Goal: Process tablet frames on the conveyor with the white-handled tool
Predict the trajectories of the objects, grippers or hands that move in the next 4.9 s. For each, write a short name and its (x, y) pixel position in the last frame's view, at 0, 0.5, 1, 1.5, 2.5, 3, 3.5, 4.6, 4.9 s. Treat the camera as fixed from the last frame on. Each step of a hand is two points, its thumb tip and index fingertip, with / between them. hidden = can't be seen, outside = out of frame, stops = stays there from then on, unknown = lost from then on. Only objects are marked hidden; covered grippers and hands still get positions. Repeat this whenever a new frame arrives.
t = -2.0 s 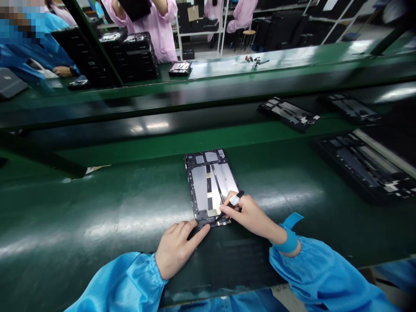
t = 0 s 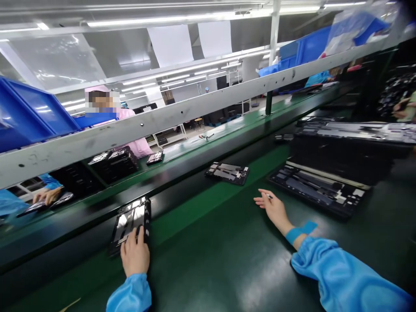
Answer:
white-handled black tweezers: (268, 198) (250, 174) (240, 177) (245, 228) (253, 284) (244, 289) outside outside outside
black tablet frame with silver panels: (131, 224) (112, 237) stops
black tablet frame with silver panels: (228, 172) (228, 172) (217, 177) (207, 225) (186, 292) (186, 291) (180, 294) (186, 289) (188, 286)
left hand: (142, 240)/(146, 224) (224, 211)/(228, 203) (223, 197)/(218, 187) (206, 253)/(197, 238) outside outside outside outside outside
right hand: (261, 191)/(258, 190) (250, 175)/(249, 173) (240, 177)/(239, 175) (240, 234)/(240, 226) (234, 281)/(236, 292) (225, 293)/(229, 294) outside outside outside

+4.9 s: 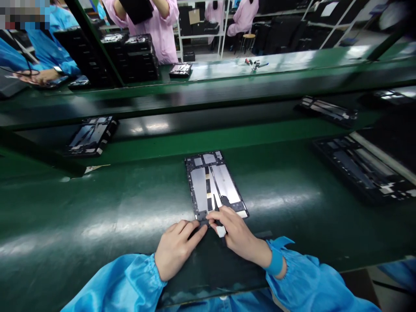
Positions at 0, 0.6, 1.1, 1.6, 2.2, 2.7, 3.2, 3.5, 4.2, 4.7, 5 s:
white-handled black tweezers: (220, 230) (230, 227) (239, 226) (237, 225) (237, 225) (241, 225) (238, 230) (234, 234) (233, 236) (227, 230) (227, 230)
left hand: (197, 234)/(207, 225) (196, 235)/(208, 226) (196, 235)/(208, 224) (196, 235)/(208, 226) (195, 236)/(208, 225) (195, 235)/(208, 226) (194, 237)/(205, 229) (196, 236)/(206, 228) (205, 259)/(214, 251) (203, 261)/(216, 257) (204, 262)/(216, 259)
right hand: (217, 223)/(206, 222) (219, 223)/(209, 214) (223, 226)/(218, 221) (223, 224)/(221, 225) (221, 224)/(221, 227) (225, 222)/(227, 227) (223, 227)/(218, 226) (220, 232)/(214, 233) (222, 240)/(220, 243) (217, 238)/(218, 241) (216, 240)/(219, 240)

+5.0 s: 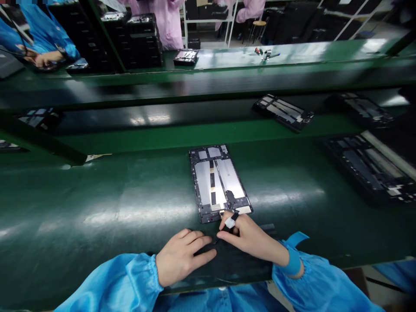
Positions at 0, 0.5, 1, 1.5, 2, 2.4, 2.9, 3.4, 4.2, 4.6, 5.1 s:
white-handled black tweezers: (229, 224) (241, 216) (223, 192) (222, 194) (222, 194) (222, 194) (237, 196) (239, 199) (237, 200) (261, 186) (234, 156)
black tablet frame with silver panels: (218, 181) (218, 181) (216, 181) (216, 180) (216, 180) (216, 180) (217, 179) (220, 179) (225, 176) (228, 177) (181, 130)
left hand: (205, 254)/(217, 251) (205, 254)/(217, 251) (202, 228)/(206, 224) (202, 228)/(207, 224) (202, 227)/(206, 224) (200, 228)/(206, 223) (198, 230)/(208, 222) (198, 228)/(208, 222) (199, 225)/(214, 216) (198, 225)/(208, 218) (179, 164)/(181, 157)
right hand: (218, 233)/(221, 233) (227, 220)/(230, 226) (209, 204)/(217, 202) (209, 205)/(216, 204) (209, 205)/(215, 204) (209, 205)/(216, 204) (223, 199)/(228, 204) (226, 203)/(229, 208) (225, 203)/(228, 207) (246, 183)/(249, 188) (225, 152)/(219, 150)

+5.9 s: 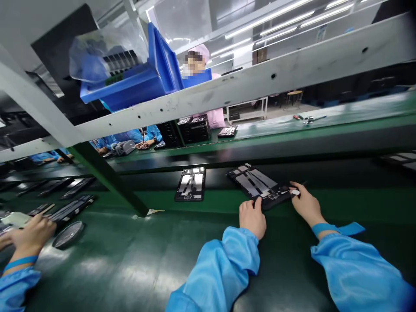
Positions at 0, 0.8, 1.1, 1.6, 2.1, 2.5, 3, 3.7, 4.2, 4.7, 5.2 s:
white-handled black tweezers: (294, 192) outside outside outside outside outside outside outside outside outside outside
black tablet frame with silver panels: (260, 185) (278, 286) (279, 292) (282, 295) (279, 286) (279, 285) (278, 282) (278, 280) (276, 276) stops
left hand: (259, 213)/(259, 198) outside/(241, 267) outside/(244, 287) outside outside outside outside outside outside outside outside
right hand: (291, 193)/(290, 183) outside/(311, 287) outside outside outside outside outside outside outside outside outside

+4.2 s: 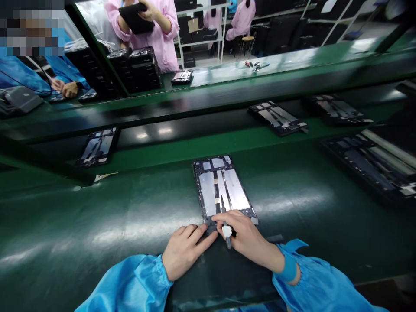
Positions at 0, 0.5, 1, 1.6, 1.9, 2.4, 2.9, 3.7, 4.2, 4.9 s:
white-handled black tweezers: (226, 231) (245, 232) (243, 233) (242, 237) (240, 241) (255, 227) (241, 236) (251, 219) (230, 203) (228, 205)
left hand: (203, 241)/(215, 232) (205, 241)/(215, 230) (204, 240)/(215, 230) (201, 239)/(211, 233) (202, 240)/(211, 233) (211, 261)/(222, 255) (215, 269)/(227, 267) (215, 266)/(224, 261) (202, 242)/(212, 232) (203, 241)/(211, 233)
right hand: (223, 227)/(210, 222) (231, 230)/(226, 230) (230, 231)/(226, 233) (230, 236)/(222, 235) (228, 241)/(220, 240) (236, 228)/(235, 229) (228, 245)/(232, 246) (232, 225)/(240, 228) (215, 213)/(223, 213) (213, 216)/(221, 215)

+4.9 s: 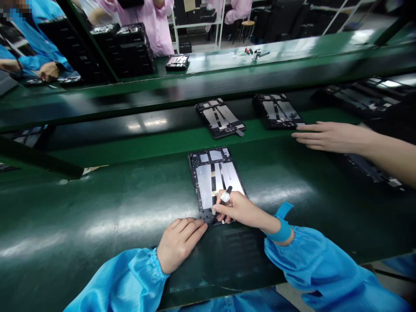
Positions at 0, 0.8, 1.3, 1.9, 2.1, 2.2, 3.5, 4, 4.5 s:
white-handled black tweezers: (224, 198) (224, 199) (238, 204) (238, 203) (238, 202) (238, 203) (277, 198) (237, 194) (237, 191)
black tablet frame with silver panels: (217, 185) (217, 184) (217, 183) (218, 183) (219, 182) (219, 183) (243, 156) (225, 119) (225, 119)
black tablet frame with silver panels: (219, 117) (219, 117) (219, 117) (219, 117) (219, 117) (219, 117) (219, 117) (219, 117) (169, 126)
left hand: (199, 234)/(207, 225) (199, 236)/(210, 227) (199, 234)/(210, 226) (198, 233)/(212, 224) (199, 233)/(212, 223) (198, 233)/(212, 223) (229, 192)/(234, 184) (198, 131)/(195, 125) (155, 130)/(150, 130)
right hand: (209, 209)/(217, 208) (211, 209)/(217, 209) (225, 209)/(229, 210) (225, 208)/(229, 211) (225, 208)/(229, 211) (225, 207)/(230, 211) (260, 187)/(255, 186) (228, 188)/(224, 191) (226, 187)/(223, 186)

